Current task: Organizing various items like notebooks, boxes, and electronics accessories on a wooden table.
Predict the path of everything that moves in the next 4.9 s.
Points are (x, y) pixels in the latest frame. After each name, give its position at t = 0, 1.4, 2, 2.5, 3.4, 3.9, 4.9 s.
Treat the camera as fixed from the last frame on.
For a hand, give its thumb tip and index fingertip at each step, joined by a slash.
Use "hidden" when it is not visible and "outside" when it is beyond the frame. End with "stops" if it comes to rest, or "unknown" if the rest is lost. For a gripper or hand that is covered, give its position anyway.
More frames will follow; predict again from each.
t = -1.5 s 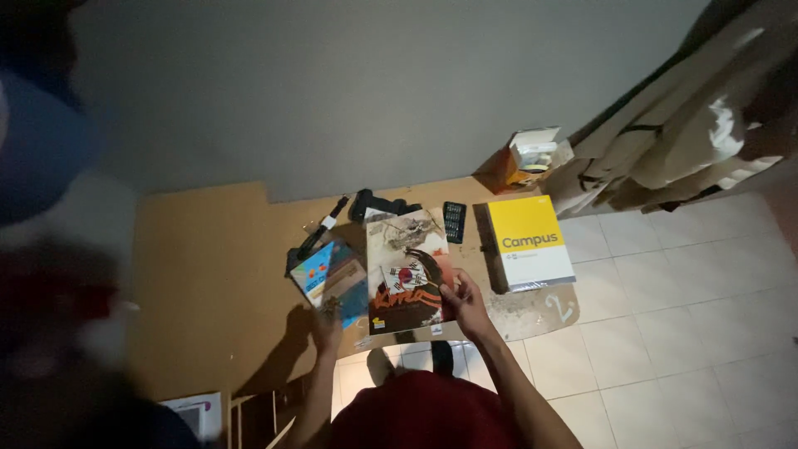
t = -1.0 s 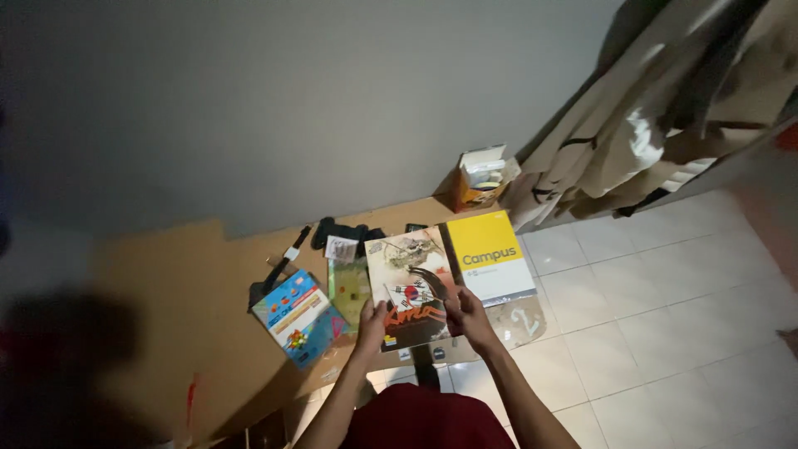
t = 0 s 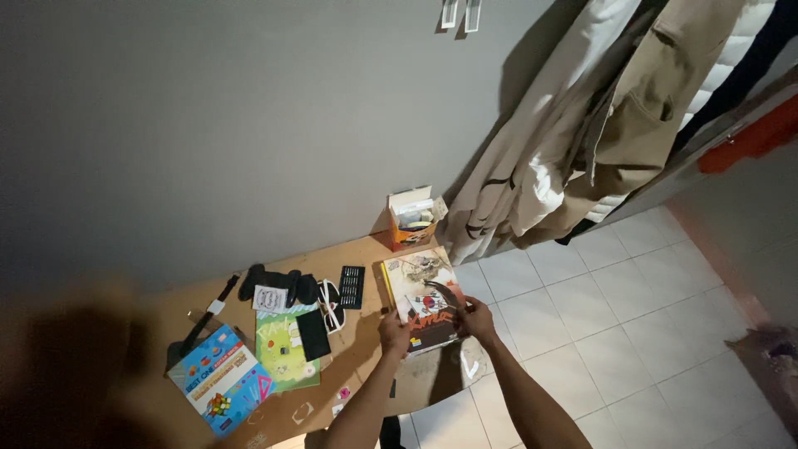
brown Korea notebook: (426, 299) (428, 301) (426, 299) (429, 299) (408, 274) stops
blue Best One book: (222, 379) (222, 379) (222, 379) (222, 379) (239, 374) (226, 387) (433, 309)
left hand: (410, 318)/(408, 310) (407, 325)/(406, 345) (409, 335)/(406, 344) (411, 339)/(408, 321) (255, 420)/(245, 417) (233, 423)/(233, 413) (424, 353)/(427, 340)
right hand: (454, 302)/(458, 298) (465, 325)/(469, 315) (464, 321)/(467, 312) (464, 318)/(469, 307) (296, 406)/(289, 389) (284, 389)/(287, 388) (463, 321)/(462, 310)

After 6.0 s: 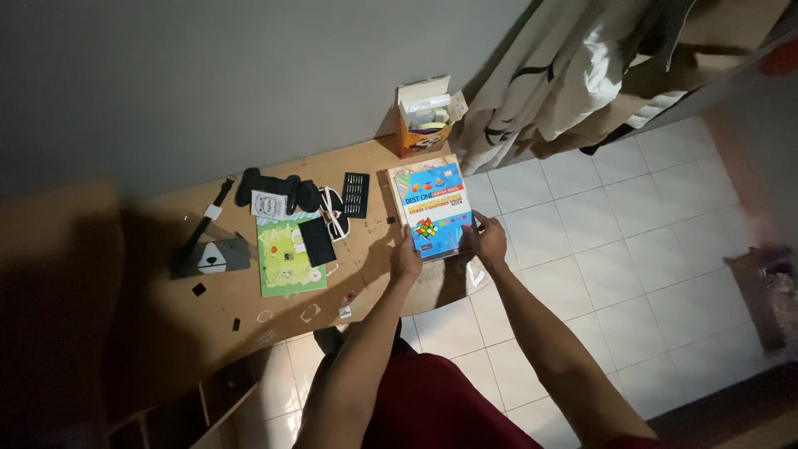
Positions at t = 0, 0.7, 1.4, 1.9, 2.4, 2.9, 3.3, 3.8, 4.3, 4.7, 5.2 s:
green cartoon notebook: (289, 254) (289, 254) (277, 257) (326, 236) (434, 210) stops
screwdriver bit tray: (355, 195) (355, 195) (355, 195) (355, 195) (355, 195) (355, 195) (355, 195) (355, 195) (345, 190) (362, 192) (318, 267)
left hand: (416, 249)/(405, 222) (296, 283)/(279, 284) (265, 282)/(258, 271) (305, 268)/(308, 262) (420, 253)/(418, 244) (417, 250)/(411, 241) (416, 252)/(406, 224) (361, 276)/(354, 273) (308, 305)/(316, 312) (320, 311)/(326, 325) (279, 268)/(312, 265)
right hand: (463, 227)/(472, 209) (435, 247)/(442, 227) (422, 237)/(439, 226) (365, 254)/(362, 245) (464, 226)/(466, 209) (462, 225)/(467, 205) (462, 225)/(467, 205) (450, 218)/(454, 211) (341, 214)/(356, 206) (372, 202)/(373, 208) (344, 276)/(321, 243)

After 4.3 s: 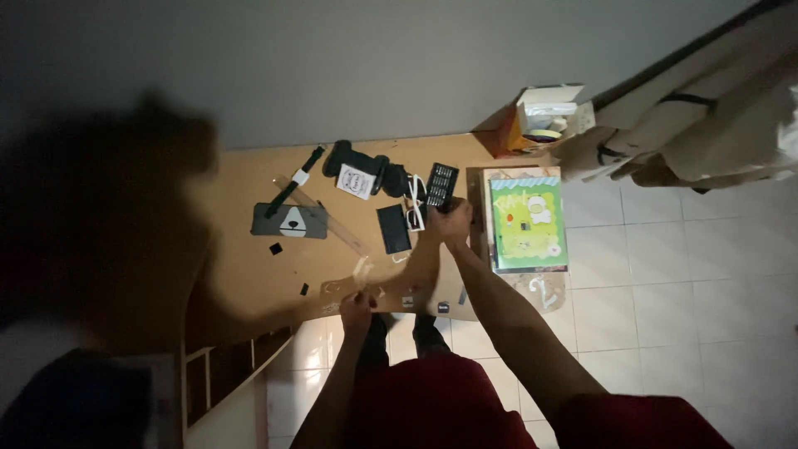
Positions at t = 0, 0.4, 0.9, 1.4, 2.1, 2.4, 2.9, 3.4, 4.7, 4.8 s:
screwdriver bit tray: (440, 185) (449, 188) (400, 269) (346, 305) (321, 279) (324, 258) (318, 232) (320, 214) stops
black screwdriver case sleeve: (394, 228) (394, 228) (394, 228) (398, 225) (405, 233) (412, 247) (402, 246) (378, 245) (372, 250) (373, 251)
left hand: (369, 288)/(374, 298) (378, 298)/(380, 313) (359, 249)/(392, 255) (341, 282)/(367, 285) (309, 261)/(337, 259) (311, 234)/(338, 233) (302, 210)/(333, 198) (302, 206)/(339, 183) (305, 208)/(347, 193) (308, 209)/(348, 195)
right hand: (428, 208)/(444, 203) (458, 202)/(456, 207) (426, 279)/(411, 237) (394, 256)/(401, 234) (409, 246)/(419, 243) (405, 263)/(394, 252) (384, 260)/(396, 228) (367, 265)/(398, 228) (359, 270)/(389, 233) (359, 270)/(389, 233)

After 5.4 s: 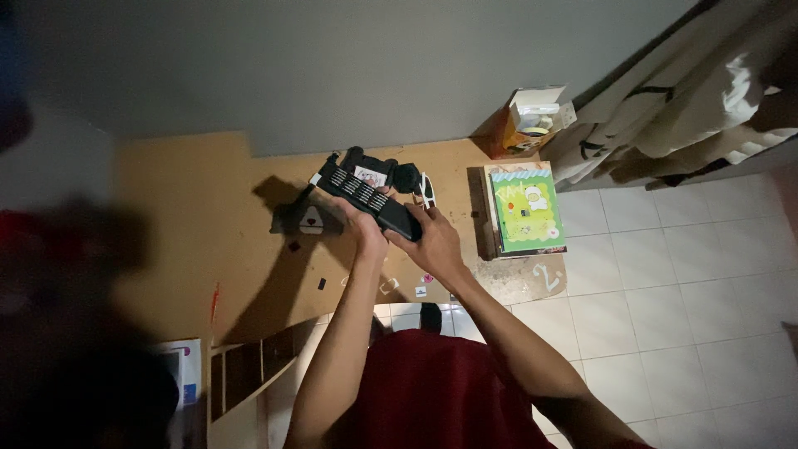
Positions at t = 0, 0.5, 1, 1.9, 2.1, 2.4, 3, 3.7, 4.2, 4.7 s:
screwdriver bit tray: (354, 190) (350, 189) (356, 197) (369, 191) (372, 188) (371, 193) (356, 194) hidden hidden hidden
black screwdriver case sleeve: (399, 220) (395, 219) (395, 224) (392, 216) (394, 214) (394, 219) (384, 218) (393, 222) (395, 236) (420, 258)
left hand: (333, 199)/(366, 182) (331, 198)/(351, 185) (334, 204)/(352, 189) (358, 207)/(391, 198) (359, 200)/(392, 193) (344, 186)/(356, 170) (338, 198)/(359, 183) (357, 206)/(382, 187) (390, 219)/(391, 215) (417, 247)/(417, 245)
right hand: (386, 236)/(409, 207) (387, 234)/(404, 204) (388, 234)/(403, 209) (384, 222)/(399, 203) (385, 220)/(401, 204) (383, 226)/(398, 205) (418, 203)/(409, 190) (439, 201)/(426, 187) (420, 224)/(422, 222) (436, 269)/(436, 275)

